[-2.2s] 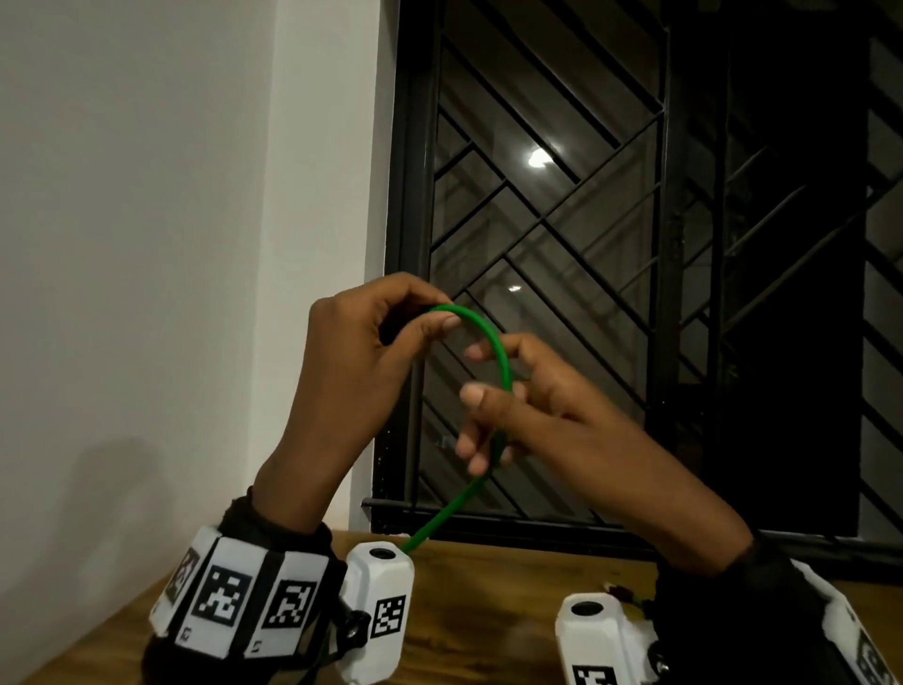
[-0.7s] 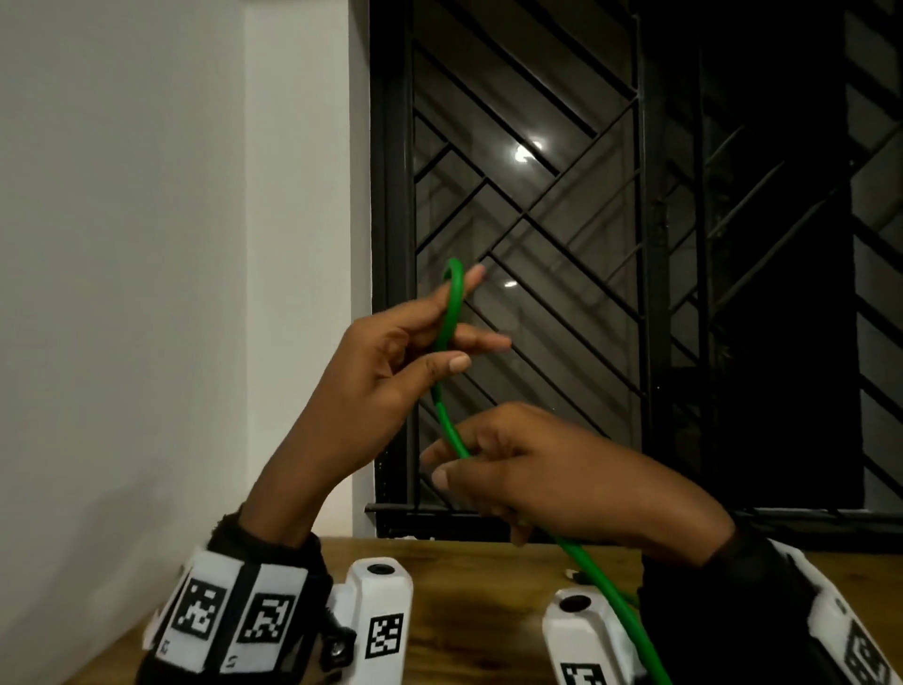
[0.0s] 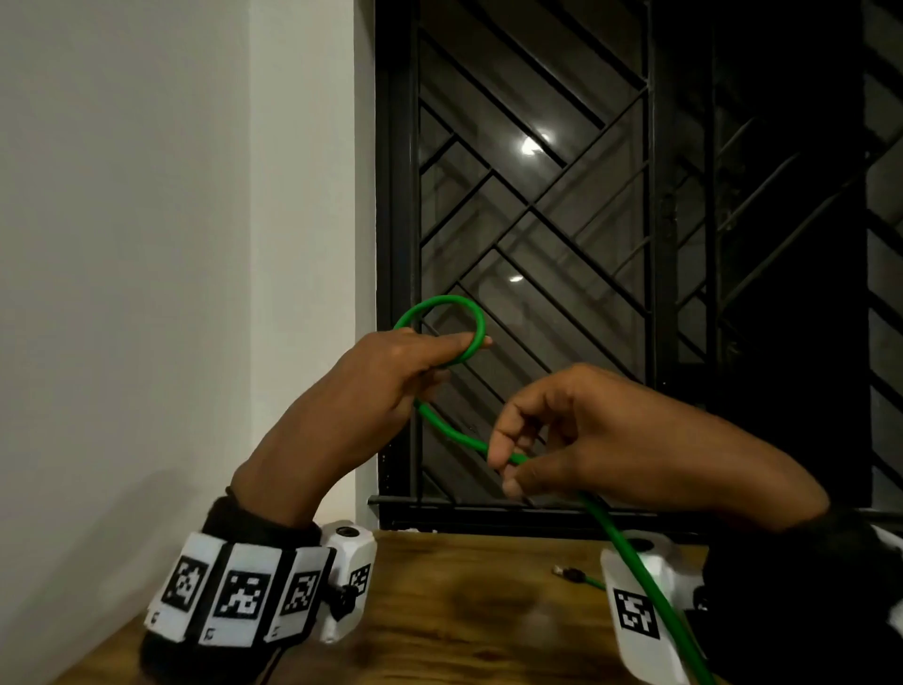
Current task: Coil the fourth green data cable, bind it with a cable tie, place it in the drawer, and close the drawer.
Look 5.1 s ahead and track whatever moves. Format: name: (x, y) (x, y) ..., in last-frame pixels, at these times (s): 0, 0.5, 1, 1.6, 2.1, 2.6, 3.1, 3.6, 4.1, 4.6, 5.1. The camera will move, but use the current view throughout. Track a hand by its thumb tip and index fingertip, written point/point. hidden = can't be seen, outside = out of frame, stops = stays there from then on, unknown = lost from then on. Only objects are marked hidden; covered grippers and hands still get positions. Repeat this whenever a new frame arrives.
green data cable: (459, 435) (501, 400) (475, 332) (458, 308) (373, 330) (425, 329) (427, 335) (452, 374) (499, 387) (475, 333) (357, 294)
left hand: (437, 369)/(487, 327) (474, 395)/(497, 393) (409, 327)/(406, 366) (381, 277)/(414, 271) (360, 279)/(358, 246) (443, 355)/(467, 310) (457, 378)/(467, 347) (466, 388)/(440, 424) (493, 382)/(472, 444) (435, 316)/(457, 343) (348, 264)/(372, 274)
right hand: (497, 488)/(489, 472) (523, 389)/(549, 380) (522, 412)/(501, 337) (515, 396)/(505, 351) (476, 420)/(436, 391) (511, 374)/(468, 353) (489, 372)/(475, 350) (506, 392)/(497, 370) (521, 358)/(512, 339) (499, 354)/(488, 354) (418, 464)/(410, 445)

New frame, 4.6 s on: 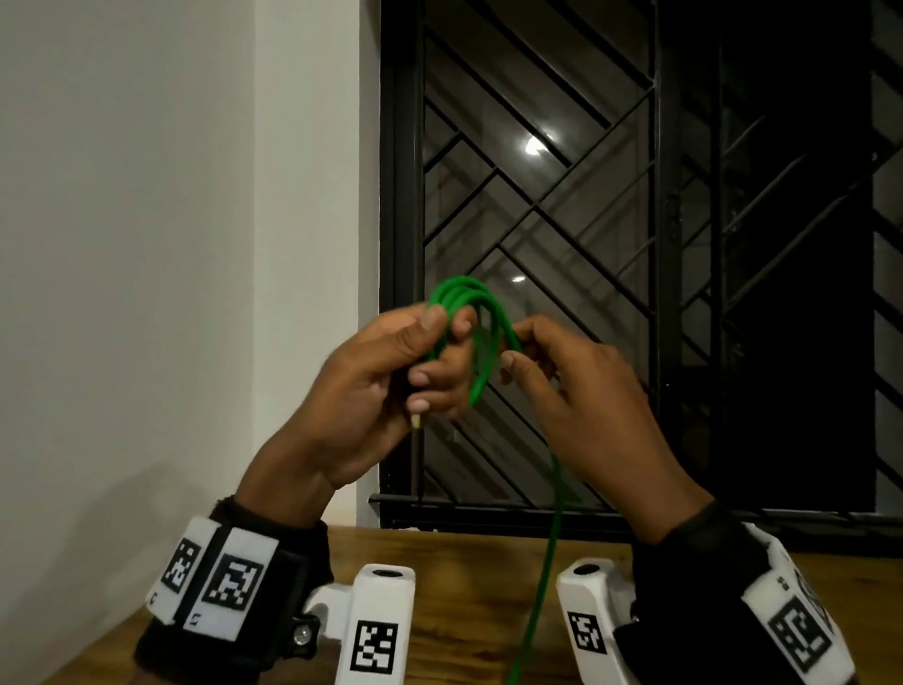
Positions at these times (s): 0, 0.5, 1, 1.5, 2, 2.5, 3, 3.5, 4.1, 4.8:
green data cable: (480, 332) (362, 291) (371, 297) (422, 338) (512, 367) (466, 373) (447, 352) (414, 345) (467, 346) (512, 421)
left hand: (441, 314)/(462, 342) (354, 261)/(378, 271) (396, 293)/(408, 301) (449, 355)/(444, 364) (503, 381)/(491, 424) (429, 308)/(431, 357) (398, 299)/(420, 313) (363, 287)/(388, 301) (470, 336)/(503, 337) (494, 332)/(558, 352)
right hand: (503, 353)/(492, 353) (421, 463)/(413, 443) (424, 433)/(402, 452) (501, 355)/(476, 364) (562, 297)/(536, 336) (512, 357)/(512, 329) (480, 385)/(486, 370) (439, 427)/(412, 416) (471, 377)/(491, 381) (478, 365)/(484, 345)

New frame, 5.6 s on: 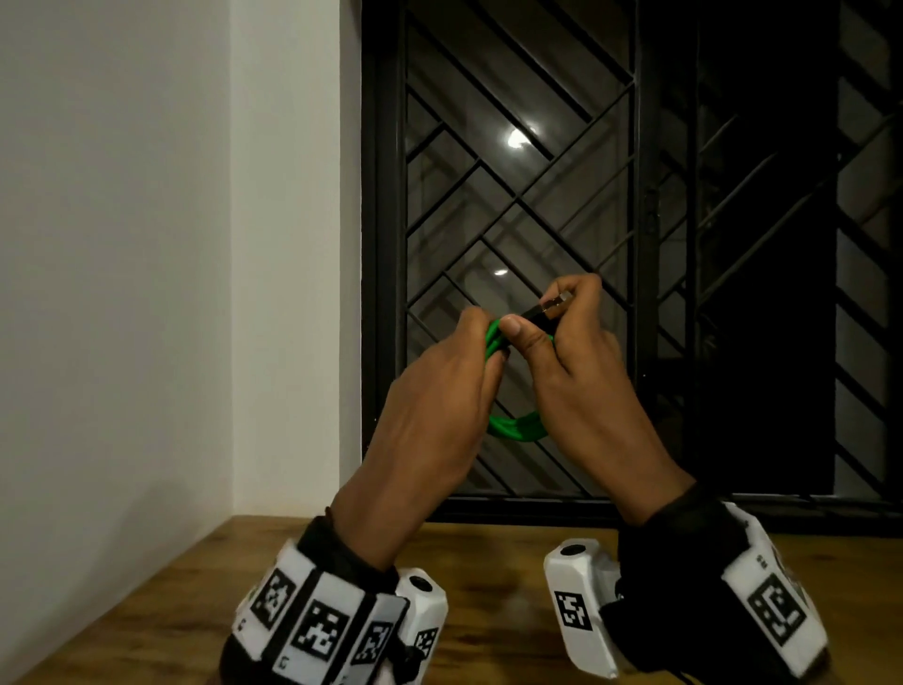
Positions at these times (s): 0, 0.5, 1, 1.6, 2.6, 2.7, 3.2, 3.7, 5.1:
green data cable: (516, 379) (518, 383) (559, 407) (699, 512) (630, 453) (603, 430) (453, 321) (465, 303) (501, 340)
black cable tie: hidden hidden hidden outside outside (768, 442) (516, 339) (536, 267) (490, 312)
left hand: (511, 351)/(507, 345) (490, 340)/(517, 367) (542, 366)/(564, 386) (683, 463)/(707, 489) (614, 416)/(637, 434) (585, 399)/(604, 414) (426, 300)/(447, 310) (438, 292)/(462, 294) (489, 313)/(502, 304)
right hand: (508, 314)/(534, 304) (521, 314)/(530, 325) (557, 341)/(566, 355) outside (845, 485)/(838, 482) (752, 408)/(728, 387) (555, 299)/(546, 236) (575, 274)/(593, 263) (521, 324)/(508, 335)

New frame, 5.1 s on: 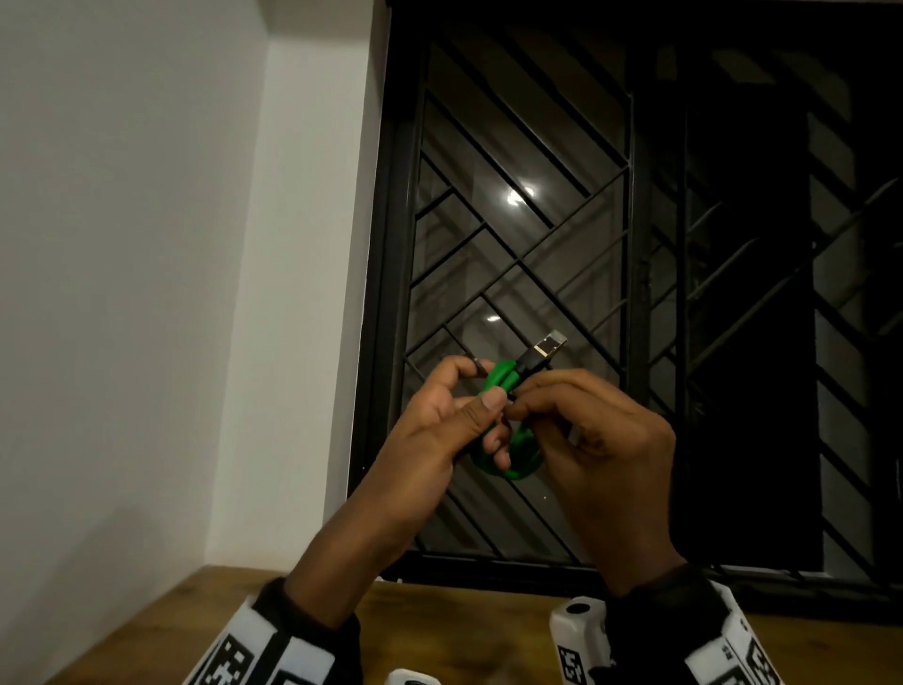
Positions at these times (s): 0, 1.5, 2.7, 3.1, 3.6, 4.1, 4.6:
green data cable: (508, 414) (503, 412) (494, 423) (485, 421) (473, 407) (468, 399) (469, 396)
black cable tie: (501, 391) (483, 374) (493, 395) (484, 403) (481, 382) stops
left hand: (498, 389)/(509, 378) (494, 390)/(496, 325) (473, 374)/(489, 372) (469, 369)/(475, 368) (455, 363)/(454, 352) (471, 369)/(453, 341) (473, 372)/(450, 344)
right hand: (527, 399)/(514, 410) (509, 402)/(510, 399) (514, 395)/(511, 396) (510, 397)/(501, 394) (504, 399)/(499, 387) stops

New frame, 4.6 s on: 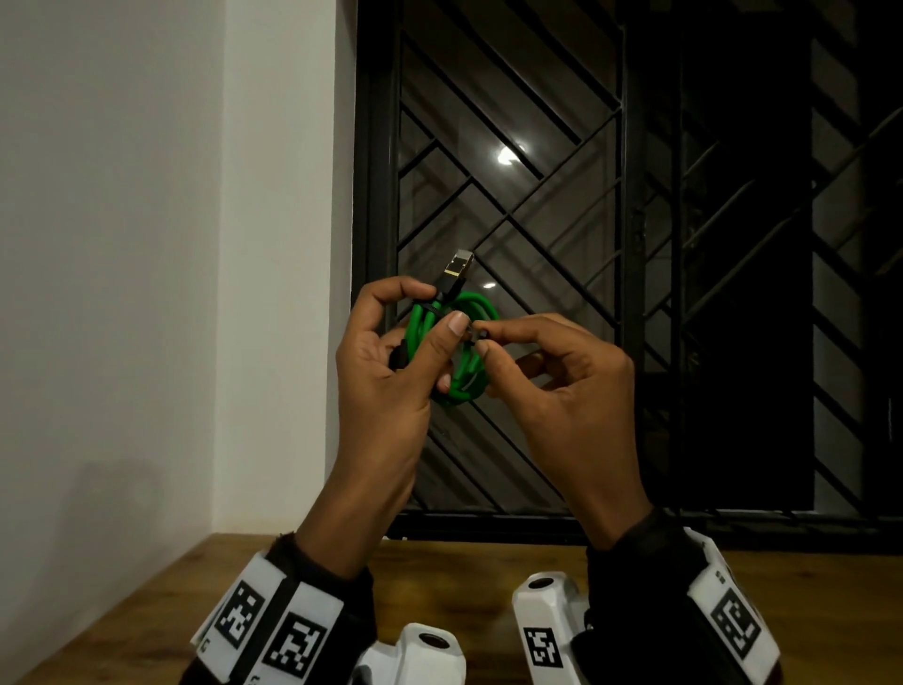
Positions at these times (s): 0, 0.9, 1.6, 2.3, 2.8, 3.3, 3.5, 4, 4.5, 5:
green data cable: (453, 345) (454, 348) (453, 347) (452, 346) (452, 348) (451, 346) (452, 348) (456, 355) (458, 353) (469, 364)
black cable tie: (463, 321) (462, 321) (462, 321) (464, 321) (464, 323) (463, 323) (464, 324) (473, 329) (474, 329) (498, 332)
left hand: (456, 320)/(430, 292) (457, 323)/(434, 293) (453, 320)/(430, 292) (460, 322)/(431, 291) (456, 321)/(430, 293) (452, 320)/(426, 292) (453, 320)/(429, 292) (470, 327)/(442, 296) (468, 325)/(446, 295) (495, 355)/(474, 301)
right hand: (486, 344)/(480, 329) (482, 347)/(476, 326) (484, 344)/(480, 319) (486, 346)/(478, 325) (484, 346)/(476, 325) (486, 344)/(478, 326) (486, 344)/(478, 326) (492, 346)/(491, 337) (489, 346)/(491, 343) (512, 330)/(508, 333)

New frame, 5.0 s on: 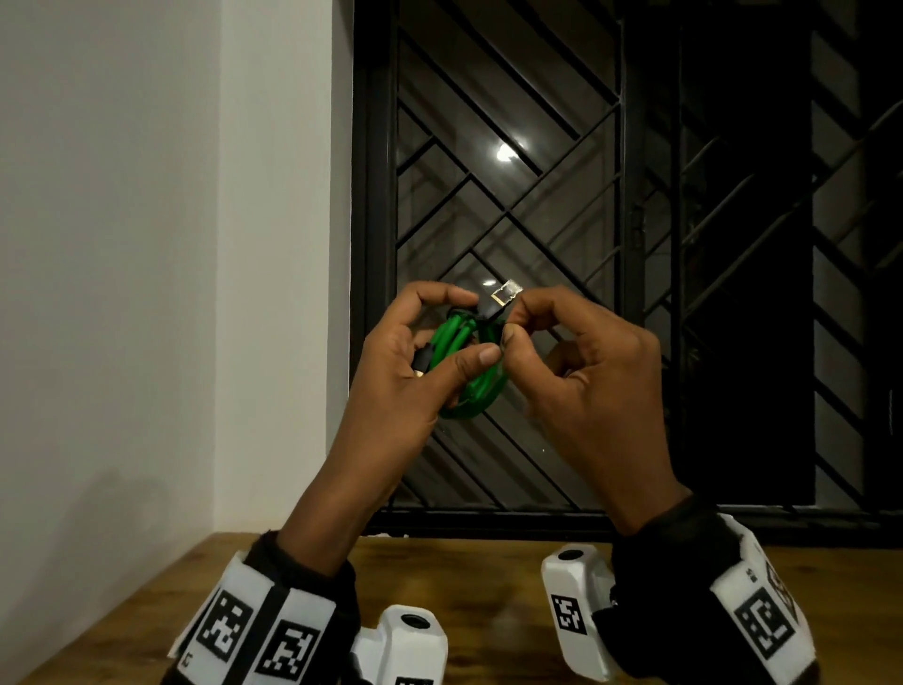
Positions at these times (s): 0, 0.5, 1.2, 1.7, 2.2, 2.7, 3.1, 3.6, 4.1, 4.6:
green data cable: (468, 360) (479, 367) (489, 412) (487, 399) (464, 391) (495, 414) (479, 410) (483, 413) (571, 444) outside
black cable tie: (497, 328) (523, 319) (510, 345) (521, 350) (490, 346) (521, 355) (500, 355) (488, 346) (582, 386) outside
left hand: (494, 351)/(473, 298) (516, 380)/(485, 332) (496, 429)/(512, 323) (502, 417)/(500, 373) (495, 406)/(476, 376) (525, 418)/(522, 391) (504, 414)/(489, 375) (498, 374)/(479, 358) (555, 419)/(551, 386) outside
right hand: (511, 326)/(507, 330) (546, 313)/(539, 316) (523, 329)/(515, 324) (571, 303)/(565, 310) (494, 373)/(487, 335) (521, 347)/(508, 352) (499, 341)/(493, 335) (502, 361)/(484, 347) (594, 386)/(554, 377) outside

